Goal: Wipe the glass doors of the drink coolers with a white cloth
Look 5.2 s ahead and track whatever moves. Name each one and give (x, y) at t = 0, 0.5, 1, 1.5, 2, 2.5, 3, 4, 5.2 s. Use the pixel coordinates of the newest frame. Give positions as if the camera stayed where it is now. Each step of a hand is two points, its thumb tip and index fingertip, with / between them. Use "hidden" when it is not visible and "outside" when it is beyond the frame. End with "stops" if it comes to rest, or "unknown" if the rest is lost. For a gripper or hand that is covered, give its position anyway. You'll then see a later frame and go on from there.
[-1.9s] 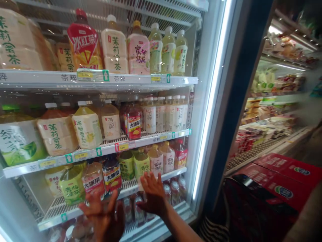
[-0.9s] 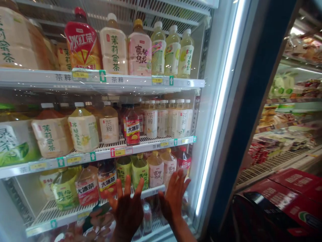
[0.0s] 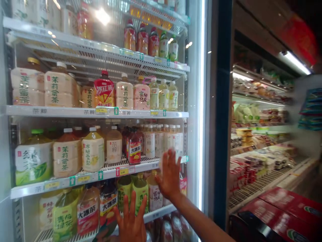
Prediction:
white cloth: (169, 160) (125, 155) (90, 119) (84, 111) (111, 154) (135, 127) (139, 165) (139, 180) (133, 206)
left hand: (141, 214)/(144, 199) (105, 174)/(106, 157) (66, 166)/(53, 142) (55, 167)/(40, 143) (83, 169)/(76, 143) (111, 157)/(110, 133) (123, 174)/(121, 155) (119, 206)/(117, 192) (117, 205)/(117, 192)
right hand: (160, 170)/(170, 151) (131, 170)/(118, 147) (88, 149)/(79, 118) (79, 149)/(67, 118) (119, 175)/(101, 156) (134, 157)/(123, 137) (129, 179)/(136, 148) (125, 205)/(134, 177) (131, 213)/(132, 196)

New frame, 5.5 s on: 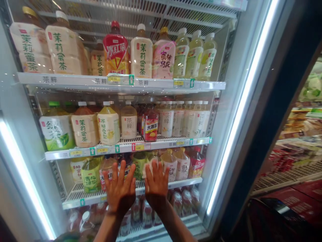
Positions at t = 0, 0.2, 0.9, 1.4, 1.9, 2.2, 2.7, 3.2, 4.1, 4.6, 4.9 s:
white cloth: (151, 169) (180, 173) (205, 159) (165, 164) (152, 171) (180, 152) (164, 151) (152, 163) (153, 184) (155, 182) (162, 153)
right hand: (147, 177)/(147, 165) (168, 182)/(175, 170) (188, 165)/(205, 152) (155, 174)/(169, 158) (143, 182)/(150, 164) (164, 163)/(177, 147) (152, 168)/(160, 150) (143, 177)/(146, 160) (143, 192)/(152, 174) (144, 186)/(153, 171) (151, 165)/(163, 147)

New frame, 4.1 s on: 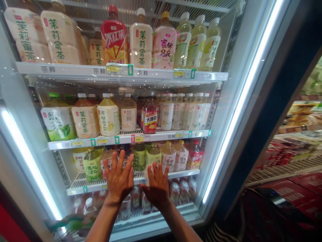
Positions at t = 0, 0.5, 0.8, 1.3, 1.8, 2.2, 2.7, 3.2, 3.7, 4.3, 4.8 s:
white cloth: (151, 172) (153, 170) (160, 142) (175, 142) (176, 141) (168, 159) (159, 166) (148, 168) (145, 169) (148, 152) (154, 154)
right hand: (141, 179)/(150, 163) (142, 174)/(151, 160) (149, 154)/(161, 136) (162, 154)/(176, 138) (161, 155)/(178, 139) (155, 166)/(169, 152) (147, 171)/(157, 157) (138, 178)/(147, 162) (135, 179)/(143, 160) (138, 168)/(147, 148) (144, 167)/(153, 150)

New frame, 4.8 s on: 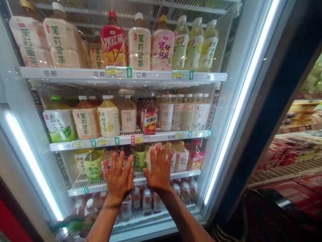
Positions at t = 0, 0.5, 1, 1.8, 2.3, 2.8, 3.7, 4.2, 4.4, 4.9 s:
white cloth: (153, 155) (162, 153) (163, 161) (148, 137) (130, 127) (127, 124) (121, 147) (130, 149) (141, 133) (162, 128)
left hand: (131, 167)/(132, 157) (131, 167)/(132, 157) (131, 167)/(132, 157) (123, 167)/(121, 153) (113, 154)/(108, 138) (110, 153)/(105, 138) unknown
right hand: (143, 168)/(152, 151) (150, 165)/(161, 150) (151, 170)/(160, 155) (135, 158)/(144, 134) (119, 158)/(122, 126) (115, 158)/(117, 126) (122, 173)/(116, 146) (131, 173)/(125, 148) (136, 162)/(134, 134) (153, 152)/(157, 126)

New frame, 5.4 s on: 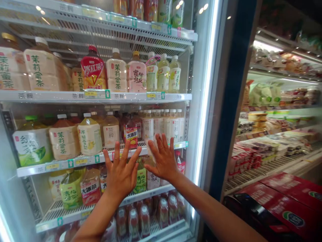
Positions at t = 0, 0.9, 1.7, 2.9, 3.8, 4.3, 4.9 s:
white cloth: (155, 147) (181, 133) (110, 121) (25, 145) (72, 127) (127, 119) (148, 78)
left hand: (137, 163)/(140, 148) (144, 159)/(150, 144) (80, 161)/(76, 144) (19, 178)/outside (57, 161)/(46, 140) (110, 137)/(113, 118) unknown
right hand: (142, 166)/(149, 142) (163, 150)/(176, 130) (104, 152)/(102, 118) (42, 179)/(18, 144) (81, 158)/(65, 122) (128, 145)/(121, 110) (139, 108)/(138, 75)

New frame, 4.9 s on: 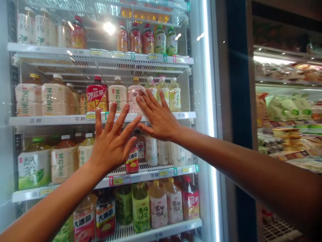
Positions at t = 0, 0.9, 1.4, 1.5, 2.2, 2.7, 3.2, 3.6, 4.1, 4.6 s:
white cloth: (142, 103) (183, 99) (147, 119) (128, 144) (95, 149) (96, 201) (121, 218) (134, 207) (125, 221) (130, 229)
right hand: (135, 132)/(133, 101) (164, 119)/(178, 92) (136, 145)/(142, 113) (126, 168)/(123, 135) (81, 197)/(85, 156) (85, 221)/(90, 196) (111, 222)/(116, 199) (115, 223)/(124, 195) (114, 229)/(121, 202) (120, 235)/(125, 213)

